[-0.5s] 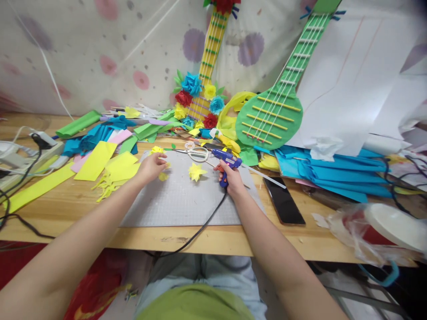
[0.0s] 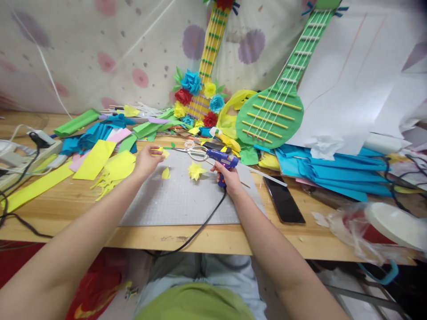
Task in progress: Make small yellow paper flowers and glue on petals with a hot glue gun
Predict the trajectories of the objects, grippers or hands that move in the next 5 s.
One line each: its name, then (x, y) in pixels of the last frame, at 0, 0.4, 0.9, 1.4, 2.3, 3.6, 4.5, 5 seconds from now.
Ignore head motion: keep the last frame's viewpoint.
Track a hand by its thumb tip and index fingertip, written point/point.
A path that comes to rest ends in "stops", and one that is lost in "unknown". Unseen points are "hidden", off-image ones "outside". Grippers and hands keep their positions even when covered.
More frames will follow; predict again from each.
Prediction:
small yellow paper petal: (165, 154) (167, 149) (171, 154) (187, 156) (191, 155) (184, 156) (181, 152) (183, 151)
left hand: (166, 156)/(159, 149) (166, 151)/(162, 147) (172, 154)/(171, 144) (189, 157)/(180, 144) (190, 158)/(182, 144) (185, 160)/(180, 153) (182, 155)/(177, 151) (185, 155)/(180, 150)
right hand: (216, 162)/(214, 168) (217, 162)/(214, 168) (216, 162)/(214, 168) (211, 166)/(212, 174) (210, 166)/(214, 176) (224, 158)/(220, 161) (218, 160)/(215, 161) (217, 162)/(212, 162)

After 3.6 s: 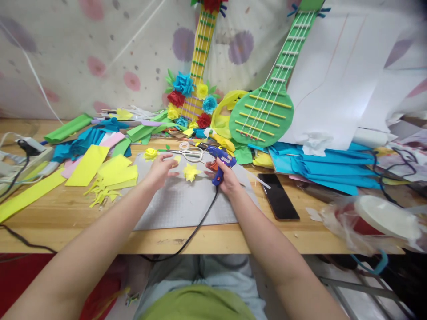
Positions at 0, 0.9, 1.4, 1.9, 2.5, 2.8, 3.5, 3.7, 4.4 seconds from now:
small yellow paper petal: (177, 158) (174, 155) (176, 154) (170, 164) (181, 167) (183, 167) (183, 167) (184, 167) hidden
left hand: (179, 162)/(174, 155) (176, 158)/(171, 153) (179, 157)/(174, 152) (172, 163)/(166, 164) (179, 169)/(176, 169) (182, 169)/(175, 165) (187, 171)/(177, 166) (188, 171)/(177, 166) (189, 168)/(182, 161)

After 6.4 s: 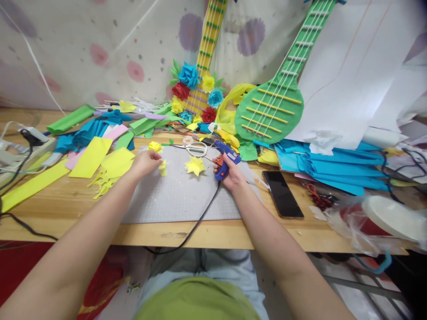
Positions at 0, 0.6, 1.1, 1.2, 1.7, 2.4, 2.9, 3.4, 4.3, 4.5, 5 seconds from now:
blue hot glue gun: (227, 155) (226, 155) (226, 155) (227, 155) (227, 155) (226, 156) (224, 154) (223, 154) (218, 157) (216, 159) (215, 160)
small yellow paper petal: (163, 165) (164, 165) (164, 164) (163, 163) (163, 163) (163, 155) (204, 162) (198, 163) (183, 153) (187, 154) (187, 155)
left hand: (163, 162)/(160, 160) (165, 166)/(163, 162) (165, 167)/(163, 163) (165, 167)/(161, 163) (164, 167)/(163, 163) (162, 151)/(161, 152) (202, 158)/(193, 156) (201, 156)/(195, 154) (185, 153)/(177, 148) stops
right hand: (223, 153)/(220, 157) (223, 153)/(219, 158) (222, 153)/(219, 158) (222, 153)/(219, 158) (222, 153)/(219, 158) (223, 154)/(219, 158) (210, 164)/(213, 157) (209, 165)/(213, 160) (208, 163)/(212, 170) stops

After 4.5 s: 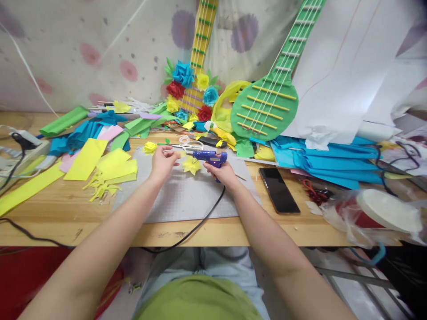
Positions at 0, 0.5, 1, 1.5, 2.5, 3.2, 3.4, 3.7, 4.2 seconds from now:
blue hot glue gun: (212, 157) (211, 159) (211, 158) (218, 154) (222, 154) stops
left hand: (181, 153)/(172, 149) (181, 154)/(172, 149) (183, 155)/(174, 149) (181, 154)/(175, 153) (184, 158)/(180, 159) (188, 161)/(184, 157) (188, 160)/(183, 159) (187, 161)/(184, 156) (187, 161)/(185, 154)
right hand: (204, 163)/(207, 167) (203, 165)/(205, 168) (203, 164)/(205, 166) (208, 159)/(210, 164) (213, 156)/(215, 162) stops

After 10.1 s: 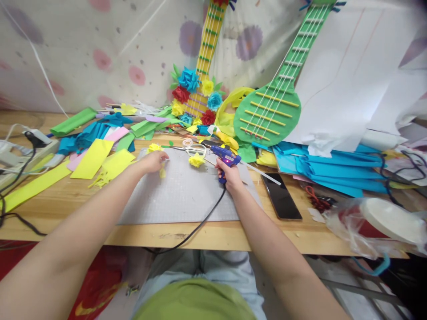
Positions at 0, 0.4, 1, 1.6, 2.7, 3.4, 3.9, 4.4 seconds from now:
blue hot glue gun: (225, 157) (225, 157) (225, 157) (213, 163) (207, 166) stops
small yellow paper petal: (162, 171) (162, 171) (161, 169) (182, 163) (184, 167) stops
left hand: (160, 168)/(168, 161) (159, 168)/(164, 166) (158, 166)/(162, 164) (181, 159)/(177, 159) (184, 163)/(180, 164) stops
right hand: (217, 159)/(218, 165) (216, 159)/(217, 165) (216, 160)/(217, 164) (206, 167)/(208, 169) (201, 173)/(203, 169) stops

